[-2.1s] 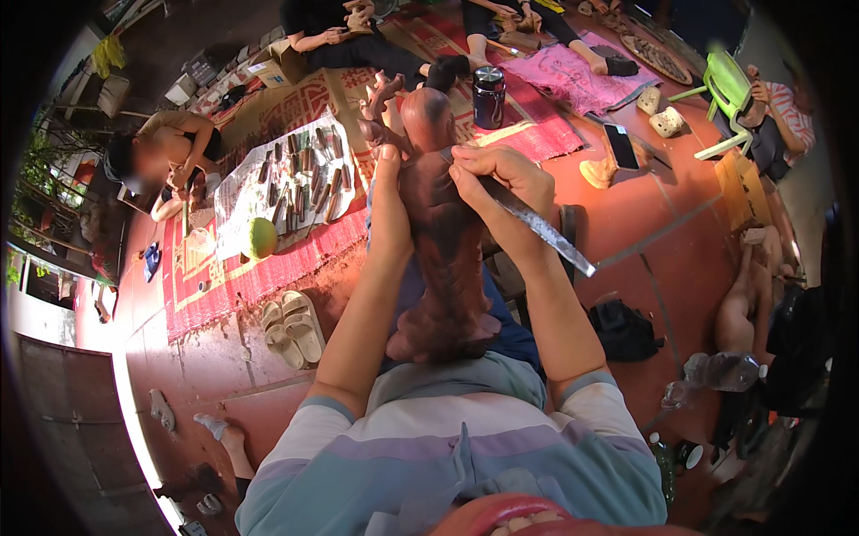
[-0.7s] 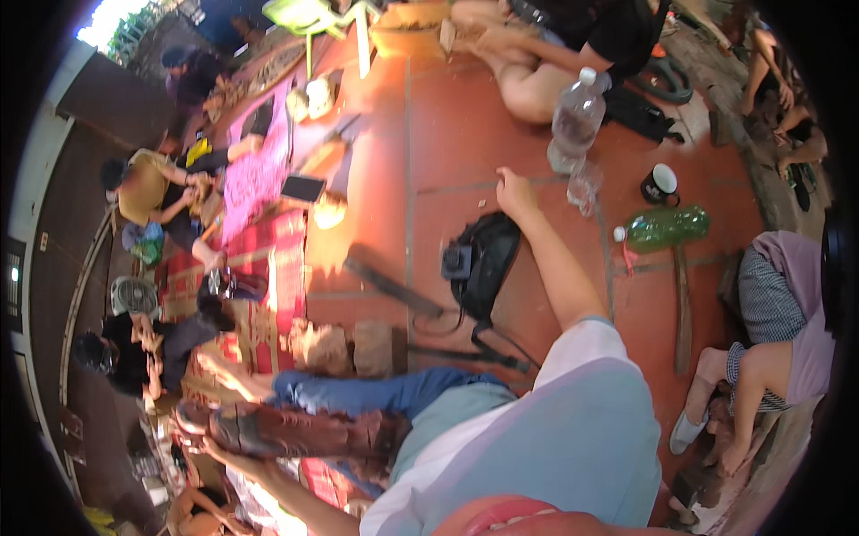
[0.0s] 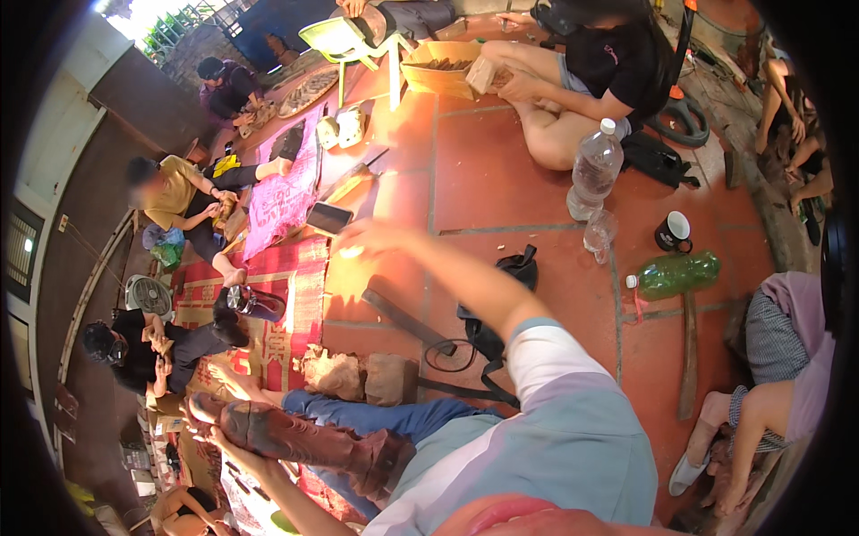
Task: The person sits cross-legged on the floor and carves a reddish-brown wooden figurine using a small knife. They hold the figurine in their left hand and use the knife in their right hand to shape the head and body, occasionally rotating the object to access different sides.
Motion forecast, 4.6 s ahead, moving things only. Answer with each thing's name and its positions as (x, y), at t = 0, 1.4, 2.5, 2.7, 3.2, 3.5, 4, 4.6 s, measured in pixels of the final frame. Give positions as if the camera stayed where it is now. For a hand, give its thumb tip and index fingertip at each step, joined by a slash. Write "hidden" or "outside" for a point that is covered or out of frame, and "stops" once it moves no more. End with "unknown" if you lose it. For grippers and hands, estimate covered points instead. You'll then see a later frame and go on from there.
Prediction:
reddish-brown wooden figurine: (298, 440) (274, 448) (289, 446) stops
flat metal carving knife: hidden (260, 417) (250, 439) (260, 438) (265, 451) (249, 440) (272, 442) (270, 462)
left hand: (210, 431)/(221, 409) (229, 441)/(240, 426) (229, 437)/(237, 421) (225, 441)/(235, 423) (229, 437)/(240, 423) stops
right hand: (348, 252)/(338, 250) (231, 423)/(232, 428) (224, 441)/(228, 439) (228, 444)/(232, 440) (235, 446)/(238, 446) (222, 440)/(225, 436) (240, 446)/(241, 444) (241, 456)/(243, 457)

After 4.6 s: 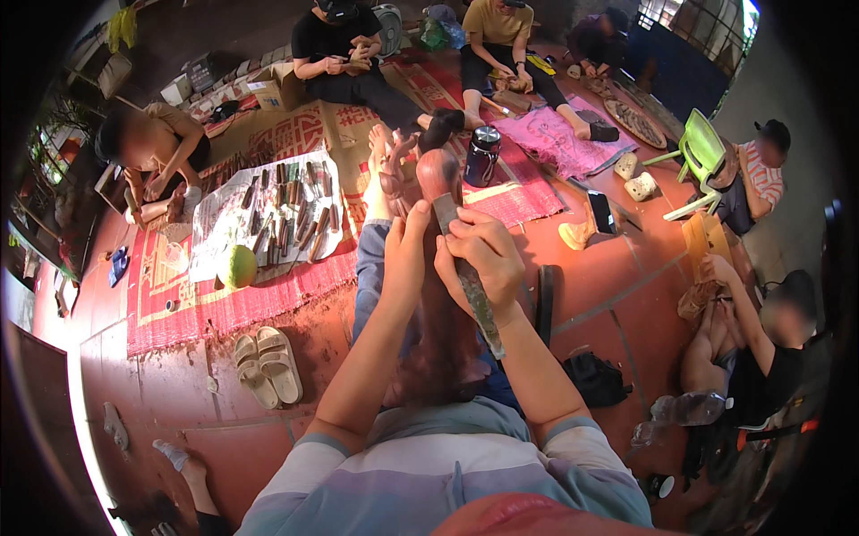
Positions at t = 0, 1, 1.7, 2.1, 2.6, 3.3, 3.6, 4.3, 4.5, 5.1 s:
reddish-brown wooden figurine: (438, 279) (348, 293) (418, 289) (432, 277) (433, 277) (432, 279) (434, 278) (437, 279) stops
flat metal carving knife: (470, 281) (536, 251) (542, 171) (507, 163) (457, 118) (459, 93) (465, 97) (488, 116) (487, 108) (509, 109)
left hand: (419, 203)/(430, 208) (263, 238)/(299, 220) (368, 191)/(411, 190) (395, 193)/(431, 195) (397, 194)/(435, 198) (396, 195)/(433, 199) (401, 195)/(435, 200) stops
right hand: (442, 237)/(452, 242) (523, 232)/(506, 211) (494, 149)/(491, 141) (437, 184)/(438, 172) (422, 176)/(424, 167) (414, 163)/(415, 156) (419, 162)/(422, 155) (432, 178)/(433, 169) (435, 160)/(436, 154) (440, 161)/(442, 152)

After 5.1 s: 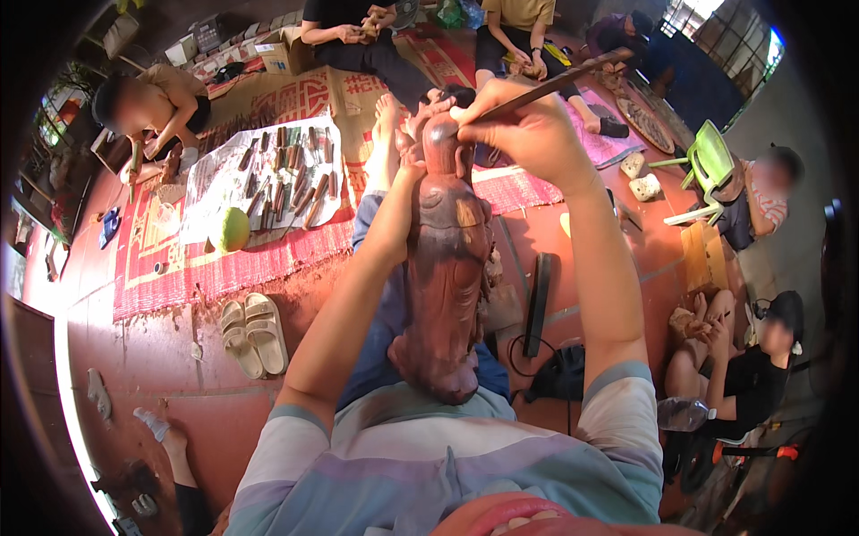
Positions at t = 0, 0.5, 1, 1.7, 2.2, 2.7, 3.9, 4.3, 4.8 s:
reddish-brown wooden figurine: (447, 255) (450, 258) (449, 261) (455, 256) (457, 253) (457, 255) (450, 263) (354, 292) (318, 340)
flat metal carving knife: (544, 90) (530, 109) (549, 109) (554, 128) (554, 119) (560, 113) (620, 142) (581, 262) (510, 304)
left hand: (421, 167)/(455, 171) (425, 168)/(457, 174) (420, 168)/(455, 175) (433, 165)/(462, 171) (433, 167)/(464, 174) (433, 161)/(470, 176) (418, 165)/(450, 172) (252, 214)/(289, 189) (228, 295)/(251, 271)
right hand: (464, 132)/(468, 123) (466, 156)/(469, 145) (475, 131)/(479, 124) (472, 141)/(477, 134) (489, 119)/(494, 114) (481, 140)/(490, 133) (574, 112)/(577, 110) (565, 239)/(562, 227) (488, 285)/(482, 270)

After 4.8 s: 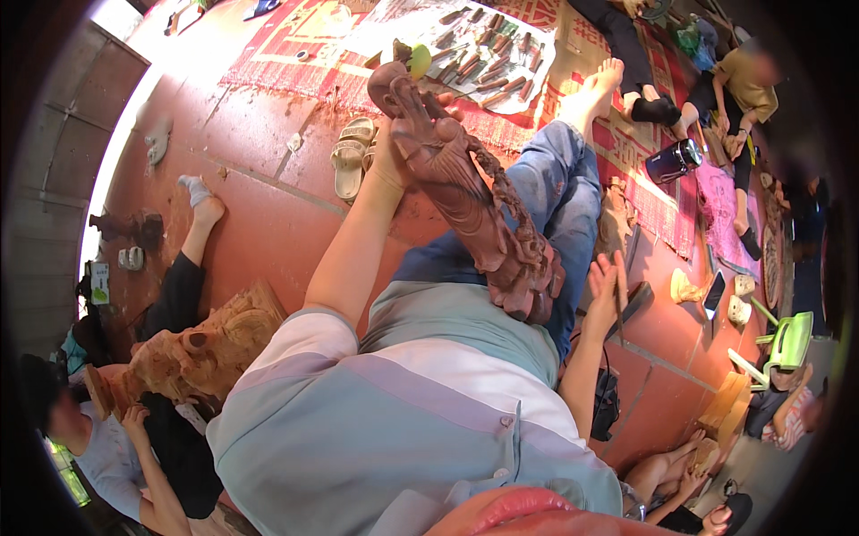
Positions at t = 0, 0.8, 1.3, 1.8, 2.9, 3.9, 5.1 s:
reddish-brown wooden figurine: (466, 198) (460, 185) (441, 207) (557, 196) (606, 187) stops
flat metal carving knife: (619, 297) (610, 274) (602, 261) (666, 311) (661, 322) (664, 321) (619, 262)
left hand: (401, 101)/(440, 97) (351, 132)/(382, 117) (339, 145)/(362, 137) (521, 115)/(552, 118) (476, 257)/(495, 248) (385, 131)/(383, 117) (465, 213)/(442, 207)
right hand: (617, 268)/(616, 253) (603, 232)/(595, 211) (593, 225)/(581, 210) (678, 286)/(667, 257) (658, 289)/(662, 281) (663, 276)/(670, 267) (620, 236)/(617, 228)

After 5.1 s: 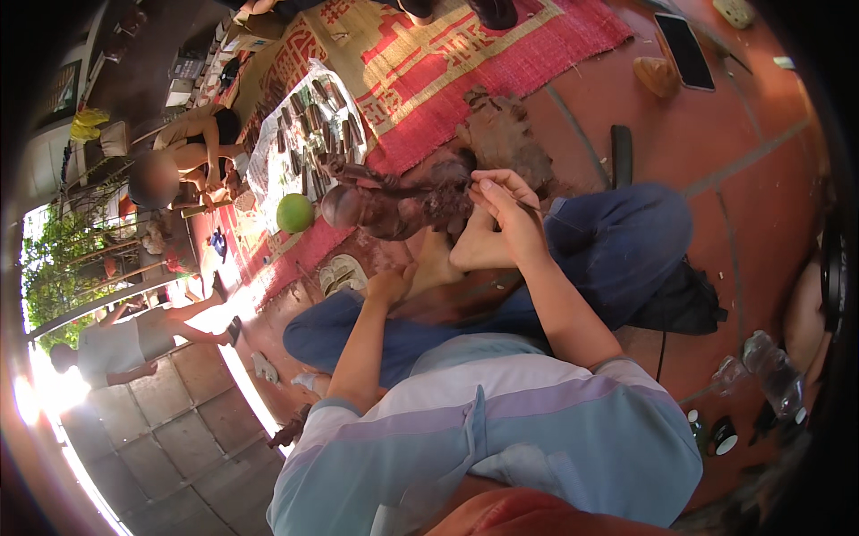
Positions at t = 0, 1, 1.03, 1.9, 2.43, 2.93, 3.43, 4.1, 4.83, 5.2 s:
reddish-brown wooden figurine: (393, 205) (393, 205) (393, 205) (393, 205) (426, 171) (516, 153) (501, 152) (494, 153) (411, 176) (375, 168)
flat metal carving knife: (517, 202) (542, 180) (538, 180) (537, 183) (555, 178) (572, 172) (583, 169) (572, 168) (526, 189) (527, 185)
left hand: (414, 268)/(406, 271) (291, 301)/(285, 295) (292, 292)/(285, 285) (394, 235)/(373, 205) (400, 194)/(388, 166) (481, 272)/(466, 239) (424, 194)/(423, 174) (465, 217)/(422, 186) (404, 202)/(367, 134) (339, 177)/(337, 152)
right hand: (486, 184)/(478, 178) (524, 164)/(520, 167) (524, 164)/(519, 167) (514, 170)/(511, 178) (522, 168)/(521, 176) (546, 170)/(544, 169) (548, 160)/(548, 158) (542, 166)/(537, 164) (511, 176)/(508, 174) (501, 176)/(507, 181)

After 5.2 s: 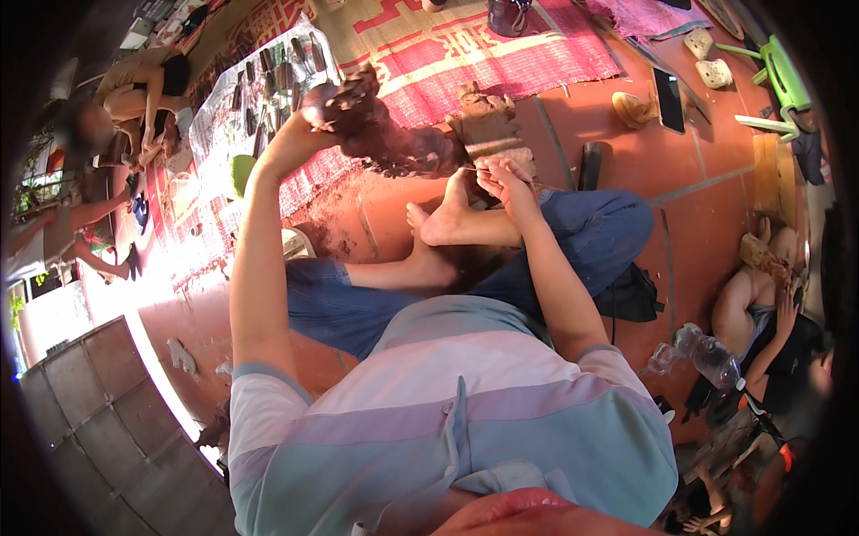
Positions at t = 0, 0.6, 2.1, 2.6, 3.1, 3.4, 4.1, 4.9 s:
flat metal carving knife: (517, 178) hidden hidden (501, 164) (504, 168) (504, 171) (491, 167) hidden
left hand: (341, 135)/(342, 108) (395, 243)/(387, 240) (437, 245)/(440, 240) (449, 243)/(448, 243) (447, 245)/(447, 245) (447, 248)/(447, 246) (430, 246)/(432, 240) (446, 241)/(446, 232)
right hand: (493, 167)/(498, 172) (487, 171)/(484, 167) (460, 174)/(460, 171) (474, 163)/(472, 167) (475, 169)/(472, 169) (474, 170)/(471, 170) (446, 171)/(447, 172) (451, 169)/(452, 169)

